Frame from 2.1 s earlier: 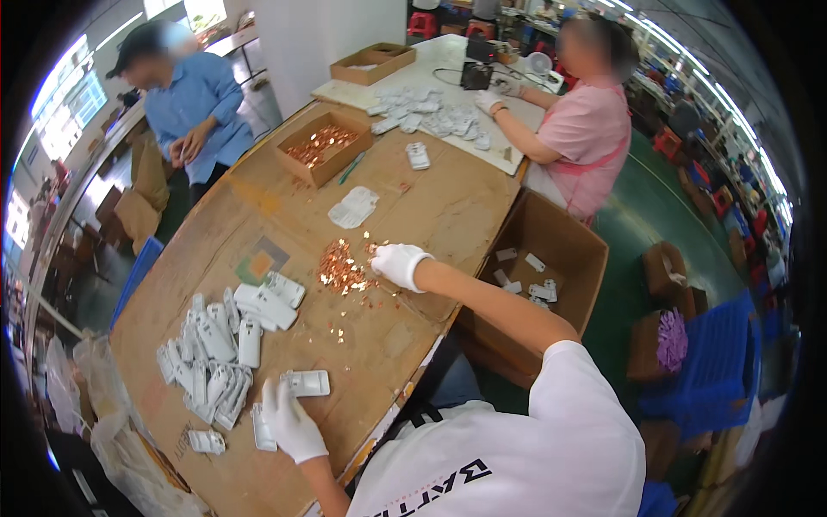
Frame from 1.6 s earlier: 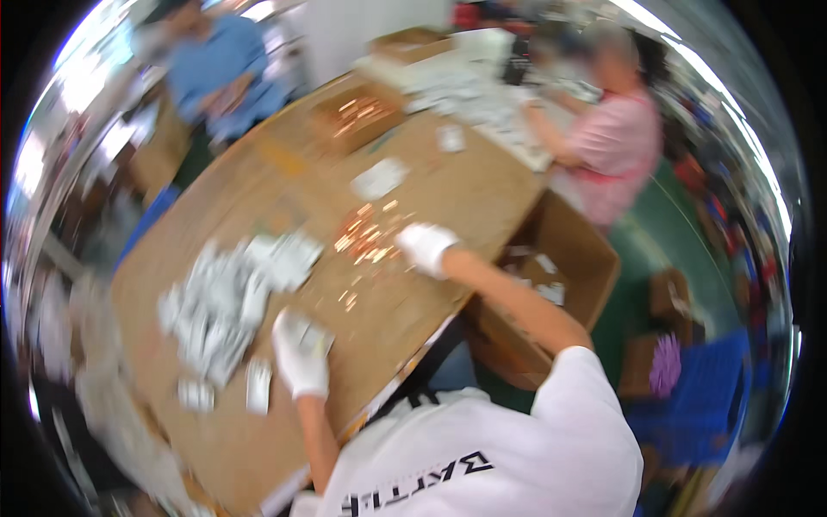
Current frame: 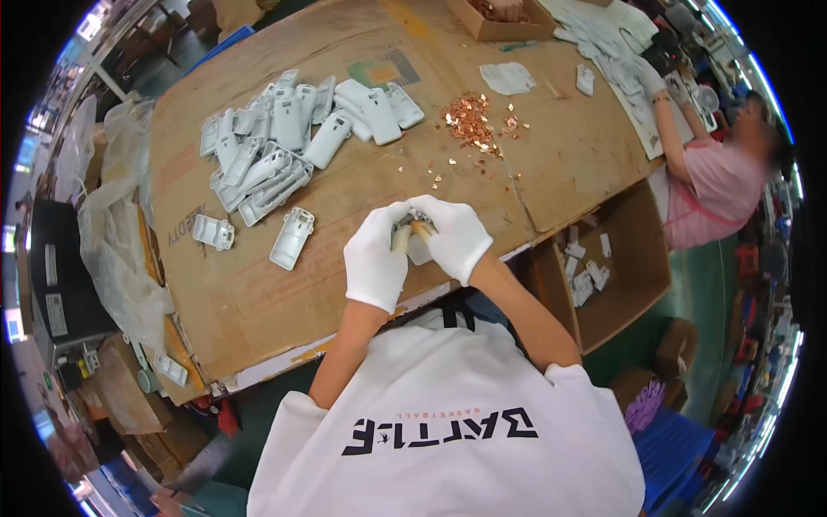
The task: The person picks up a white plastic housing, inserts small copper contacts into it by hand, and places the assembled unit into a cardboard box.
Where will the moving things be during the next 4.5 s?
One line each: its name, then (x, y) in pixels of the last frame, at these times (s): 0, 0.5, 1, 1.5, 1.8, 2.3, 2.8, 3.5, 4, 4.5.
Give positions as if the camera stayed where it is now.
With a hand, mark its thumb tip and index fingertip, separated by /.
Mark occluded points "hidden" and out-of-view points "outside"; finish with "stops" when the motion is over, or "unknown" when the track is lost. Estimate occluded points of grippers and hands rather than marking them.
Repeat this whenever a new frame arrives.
white plastic housing: (415, 240) (403, 227) (561, 102) (593, 110) stops
white plastic housing: (292, 238) (292, 238) (315, 231) (337, 225) (374, 221) (371, 219) (380, 209) (398, 204) (417, 211) (418, 231)
left hand: (408, 227)/(409, 209) (406, 219)/(402, 209) (336, 238)/(309, 202) (340, 245)/(338, 232) (372, 235)/(374, 228) (350, 230)/(349, 209) (384, 222)/(371, 185) (398, 209)/(384, 180) (415, 217)/(407, 187) (407, 222)/(408, 205)
right hand: (422, 224)/(413, 206) (414, 237)/(414, 203) (560, 118)/(571, 102) (467, 165)/(457, 159) (460, 176)/(455, 173) (471, 153)/(462, 143) (467, 161)/(459, 157) (409, 197)/(406, 185) (416, 202)/(412, 195) (422, 220)/(416, 207)

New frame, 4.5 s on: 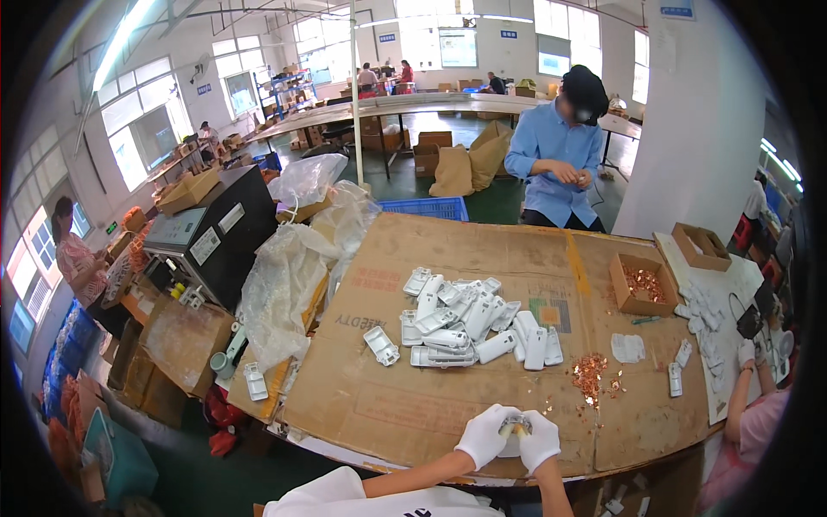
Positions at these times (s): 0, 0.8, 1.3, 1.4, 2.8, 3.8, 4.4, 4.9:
white plastic housing: (514, 434) (625, 402) (679, 375) stops
white plastic housing: hidden hidden (466, 366) (456, 375) (475, 380) (505, 402) (515, 411) (516, 419)
left hand: (510, 425)/(518, 414) (493, 401)/(493, 371) (451, 388)/(460, 372) (447, 394)/(454, 379) (487, 395)/(487, 388) (501, 407)/(499, 377) (514, 418)/(519, 393) (516, 427)/(524, 401)
right hand: (519, 429)/(521, 419) (613, 402)/(632, 379) (612, 394)/(615, 381) (602, 395)/(602, 383) (607, 410)/(606, 405) (518, 401)/(519, 394) (520, 407)/(525, 397) (516, 416)/(519, 405)

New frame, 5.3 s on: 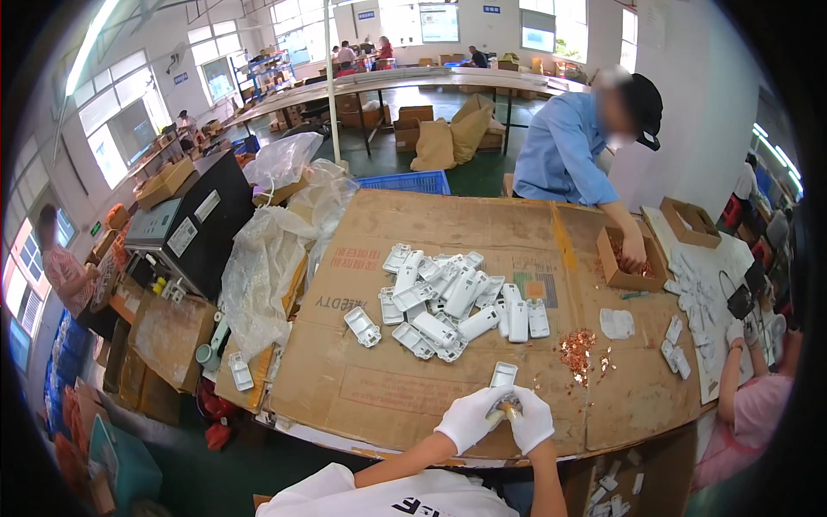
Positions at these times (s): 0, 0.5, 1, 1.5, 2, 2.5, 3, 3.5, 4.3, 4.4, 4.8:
white plastic housing: (504, 406) (506, 407) (480, 384) (649, 339) (656, 346) stops
white plastic housing: hidden hidden hidden hidden (443, 342) (432, 342) (508, 342) (517, 361) (513, 375) (512, 373) (513, 358)
left hand: (502, 414)/(512, 387) (496, 407)/(506, 393) (476, 382)/(480, 372) (444, 375)/(451, 348) (430, 344)/(448, 320) (438, 338)/(441, 335) (508, 341)/(512, 337) (517, 365)/(525, 349) (508, 368)/(516, 358) (508, 367)/(516, 357) (513, 351)/(512, 344)
right hand: (506, 405)/(510, 390) (507, 405)/(510, 399) (484, 392)/(488, 375) (625, 354)/(632, 345) (588, 365)/(590, 361) (585, 364)/(584, 361) (515, 359)/(517, 348) (522, 367)/(525, 356) (520, 372)/(523, 365) (519, 370)/(522, 362) (509, 385)/(527, 356)

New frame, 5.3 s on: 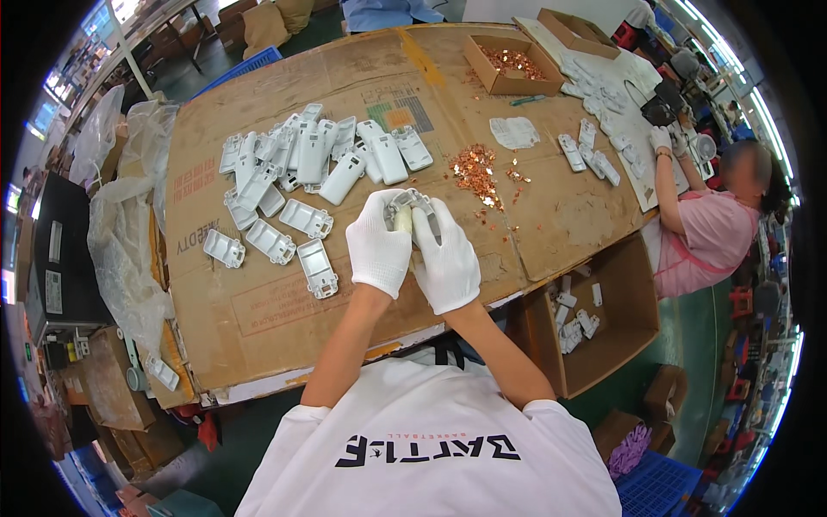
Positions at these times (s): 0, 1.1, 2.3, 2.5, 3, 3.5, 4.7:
white plastic housing: (411, 215) (418, 226) (450, 216) (451, 218) (449, 230) (464, 218) (560, 156)
left hand: (403, 209)/(402, 197) (414, 245)/(407, 205) (439, 231)/(438, 198) (440, 232)/(439, 200) (441, 247)/(437, 212) (413, 256)/(407, 214) (328, 213)/(304, 182)
right hand: (417, 247)/(419, 212) (419, 254)/(414, 222) (441, 240)/(442, 211) (442, 245)/(445, 215) (448, 259)/(446, 230) (480, 239)/(482, 211) (501, 204)/(499, 198)

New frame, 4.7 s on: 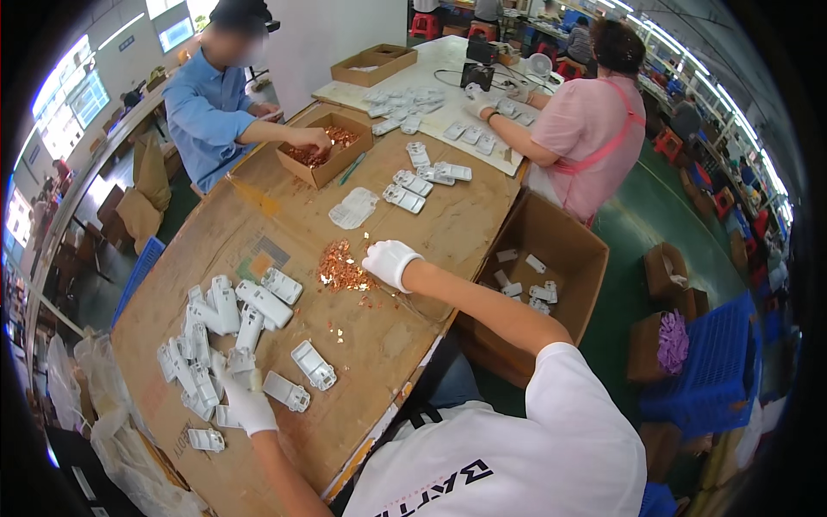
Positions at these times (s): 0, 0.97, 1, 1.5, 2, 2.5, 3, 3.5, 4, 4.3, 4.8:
white plastic housing: (242, 375) (331, 350) (328, 351) (334, 352) (342, 363) (336, 363) (338, 371) (330, 368) (342, 369) (338, 349) (340, 352)
left hand: (258, 371)/(228, 358) (341, 350)/(321, 338) (340, 351)/(319, 339) (346, 357)/(323, 341) (337, 363)/(328, 350) (331, 359)/(322, 353) (330, 371)/(319, 365) (328, 367)/(314, 357) (336, 366)/(334, 353) (327, 348)/(325, 335) (327, 348)/(323, 335)
right hand: (386, 271)/(381, 267) (337, 339)/(329, 332) (336, 341)/(326, 334) (333, 345)/(329, 338) (348, 352)/(333, 343) (352, 365)/(332, 347) (348, 373)/(329, 356) (354, 387)/(331, 359) (360, 387)/(346, 357) (352, 368)/(338, 345) (353, 371)/(341, 351)

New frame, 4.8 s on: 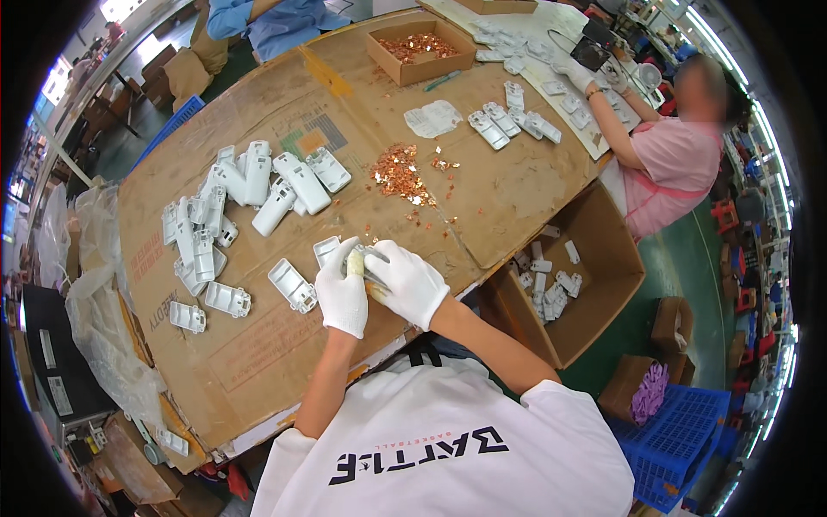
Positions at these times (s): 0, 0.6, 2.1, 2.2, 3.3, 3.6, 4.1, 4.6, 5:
white plastic housing: (328, 252) (333, 274) (363, 256) (364, 256) (366, 254) (367, 265) (361, 260) (454, 114) (455, 108)
white plastic housing: (367, 264) (493, 90) stops
white plastic housing: (308, 187) (308, 187) (308, 187) (308, 187) (308, 187) (308, 187) (308, 187) (289, 181) (293, 186)
left hand: (355, 255)/(355, 239) (337, 268)/(334, 258) (361, 260)/(345, 231) (361, 260)/(347, 232) (366, 261)/(355, 238) (364, 261)/(359, 246) (364, 254)/(358, 246) (311, 190)/(306, 182) (282, 232)/(273, 198)
right hand: (373, 289)/(368, 263) (419, 216)/(415, 214) (427, 211)/(424, 207) (426, 210)/(423, 206) (372, 244)/(368, 220) (378, 253)/(365, 237) (380, 261)/(363, 237) (453, 137)/(455, 120) (416, 211)/(414, 205)

